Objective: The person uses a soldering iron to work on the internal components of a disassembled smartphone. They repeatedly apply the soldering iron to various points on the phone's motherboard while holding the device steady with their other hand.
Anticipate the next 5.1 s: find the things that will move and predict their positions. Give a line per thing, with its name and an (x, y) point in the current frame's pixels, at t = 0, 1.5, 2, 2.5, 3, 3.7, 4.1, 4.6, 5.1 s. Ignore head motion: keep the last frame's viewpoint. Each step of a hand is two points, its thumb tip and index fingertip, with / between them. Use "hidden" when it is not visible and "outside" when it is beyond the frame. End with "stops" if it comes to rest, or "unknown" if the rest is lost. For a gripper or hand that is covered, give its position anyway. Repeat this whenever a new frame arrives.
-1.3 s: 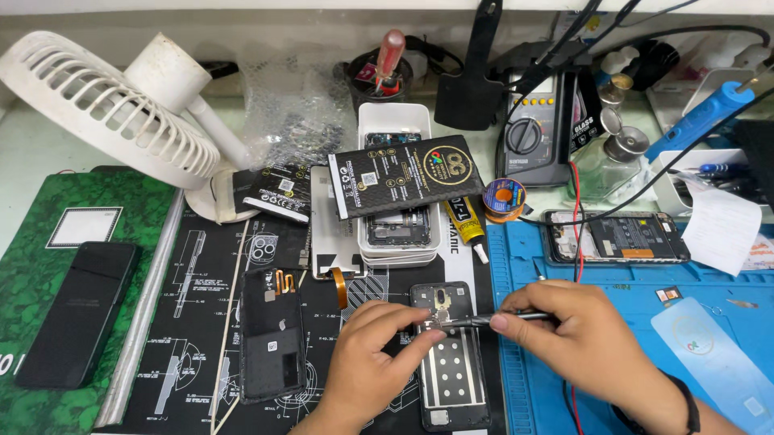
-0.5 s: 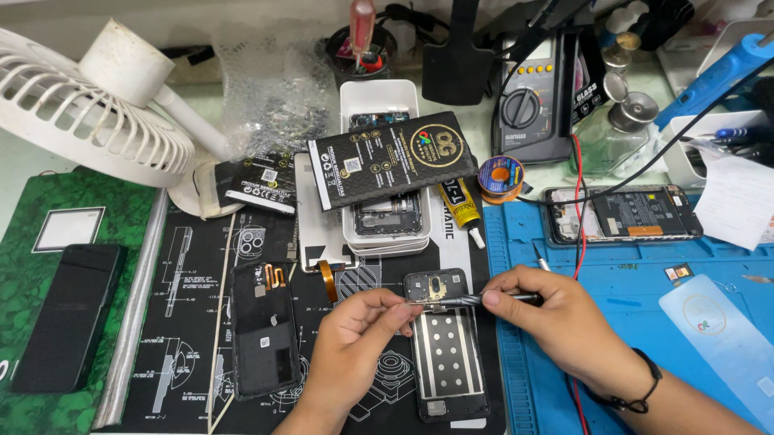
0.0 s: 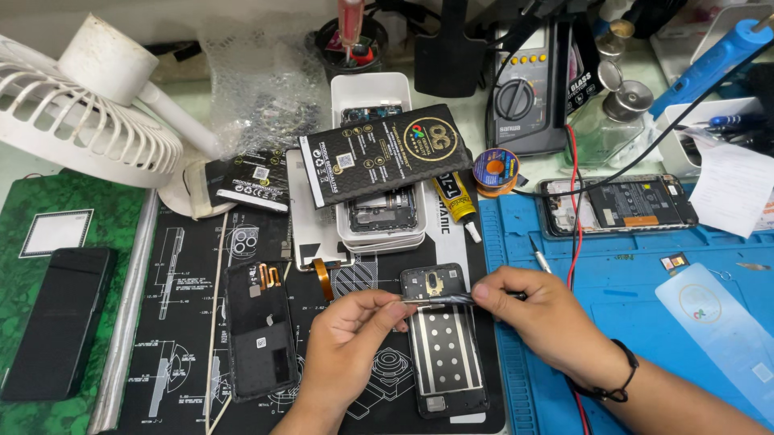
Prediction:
slim metal precision tool with spiral grip: (469, 298) (469, 392) hidden hidden hidden hidden hidden (487, 310) (487, 314)
left hand: (396, 311)/(401, 300) (436, 382)/(408, 265) (439, 381)/(409, 265) (439, 380)/(411, 265) (439, 382)/(415, 268) (438, 379)/(415, 268) (440, 380)/(417, 271) (428, 339)/(425, 313) (431, 332)/(423, 323)
right hand: (477, 294)/(473, 303) (516, 428)/(518, 407) (507, 413)/(465, 376) (523, 427)/(495, 392) (516, 412)/(503, 394) (548, 426)/(502, 393) (519, 420)/(498, 398) (505, 326)/(505, 305) (497, 327)/(497, 310)

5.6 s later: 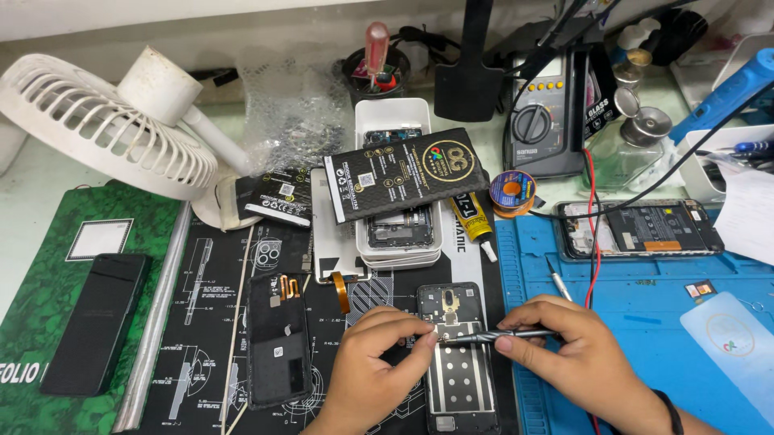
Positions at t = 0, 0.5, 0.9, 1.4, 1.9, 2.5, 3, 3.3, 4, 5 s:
slim metal precision tool with spiral grip: (498, 336) (502, 326) (499, 325) (505, 331) (528, 345) (471, 398) (478, 390) (532, 311) (511, 317) (505, 313)
left hand: (431, 341)/(428, 331) (428, 341)/(420, 337) (431, 344)/(424, 337) (437, 351)/(432, 344) (445, 359)/(411, 278) (449, 367)/(416, 273) (443, 343)/(425, 282) (434, 352)/(428, 290) (437, 345)/(424, 285) (429, 332)/(410, 279)
right hand: (505, 348)/(505, 331) (513, 331)/(514, 318) (514, 332)/(513, 323) (516, 343)/(517, 325) (545, 359)/(546, 335) (488, 421)/(490, 400) (509, 416)/(500, 391) (544, 330)/(546, 308) (518, 332)/(520, 314) (513, 321)/(516, 307)

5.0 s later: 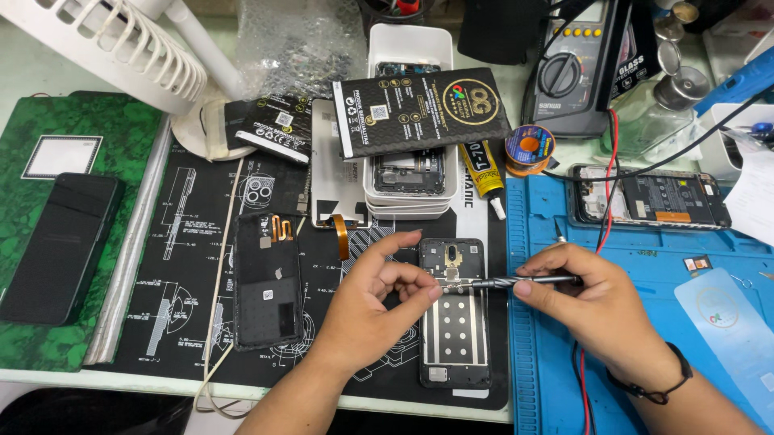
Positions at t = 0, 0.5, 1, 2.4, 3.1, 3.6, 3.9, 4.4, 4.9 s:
slim metal precision tool with spiral grip: (510, 282) (510, 281) (510, 281) (514, 276) (479, 371) hidden hidden hidden hidden
left hand: (434, 295)/(417, 238) (432, 291)/(414, 240) (433, 291)/(415, 242) (436, 296)/(410, 242) (447, 319)/(427, 228) stops
right hand: (519, 291)/(522, 277) (520, 292)/(523, 278) (520, 290)/(523, 278) (524, 283)/(522, 270) (500, 392)/(502, 365) (482, 396)/(497, 377) (495, 401)/(467, 369) (471, 388)/(450, 352) (493, 389)/(499, 367)

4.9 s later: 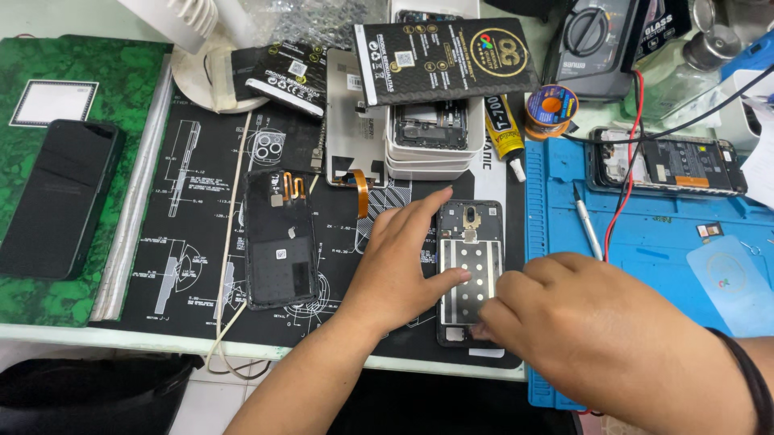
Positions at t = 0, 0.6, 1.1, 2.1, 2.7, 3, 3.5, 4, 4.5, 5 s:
slim metal precision tool with spiral grip: hidden hidden hidden (547, 259) (530, 266) (536, 260) (531, 261) (539, 305) (478, 321) hidden
left hand: (465, 280)/(446, 190) (467, 280)/(445, 193) (466, 278)/(446, 192) (471, 287)/(472, 263) (481, 279)/(480, 271) (472, 271)/(466, 263) (476, 276)/(472, 265) (467, 270)/(456, 192) stops
right hand: (512, 350)/(520, 329) (511, 349)/(525, 334) (497, 359)/(522, 337) (559, 245)/(569, 268) (541, 253)/(548, 277) (552, 246)/(548, 270) (546, 256)/(544, 263) (557, 326)/(557, 305) (501, 344)/(500, 321) (521, 358)/(476, 319)

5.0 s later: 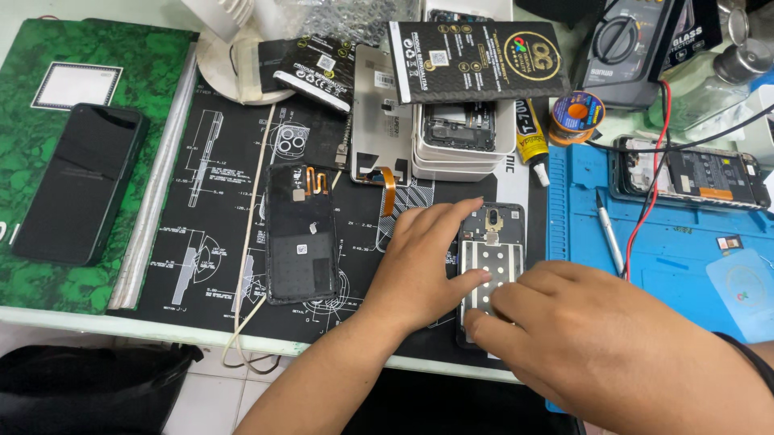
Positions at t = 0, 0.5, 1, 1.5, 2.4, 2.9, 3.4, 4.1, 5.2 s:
slim metal precision tool with spiral grip: hidden hidden hidden hidden (566, 272) (551, 266) (553, 273) (556, 274) (545, 278)
left hand: (483, 278)/(476, 201) (484, 279)/(477, 202) (484, 274)/(479, 200) (482, 276)/(476, 200) (470, 241)/(466, 213) (491, 272)/(486, 262) (498, 276)/(497, 257) (502, 275)/(499, 261) (500, 285)/(497, 273)
right hand: (540, 367)/(495, 325) (531, 364)/(492, 329) (494, 352)/(512, 336) (519, 355)/(503, 332) (592, 290)/(589, 272) (574, 282)/(559, 258) (570, 288)/(556, 265) (571, 287)/(557, 267) (560, 291)/(546, 270)

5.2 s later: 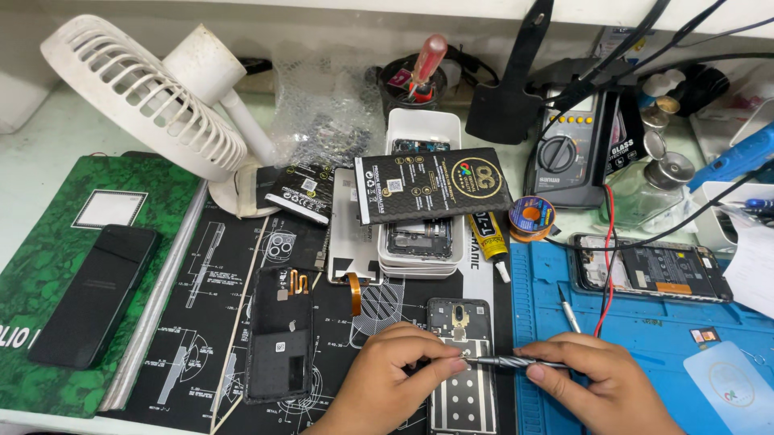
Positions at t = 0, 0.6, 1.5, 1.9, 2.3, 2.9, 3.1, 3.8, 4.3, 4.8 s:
slim metal precision tool with spiral grip: (518, 361) (522, 364) (520, 366) (528, 360) (557, 383) outside outside hidden hidden hidden
left hand: (458, 371)/(457, 359) (459, 373)/(450, 365) (459, 377)/(453, 370) (462, 383)/(455, 352) (452, 356)/(442, 300) (454, 374)/(438, 293) stops
right hand: (531, 375)/(519, 353) (537, 372)/(524, 352) (538, 374)/(531, 362) (542, 374)/(531, 357) (577, 399)/(575, 374) outside outside outside outside/(458, 430) outside

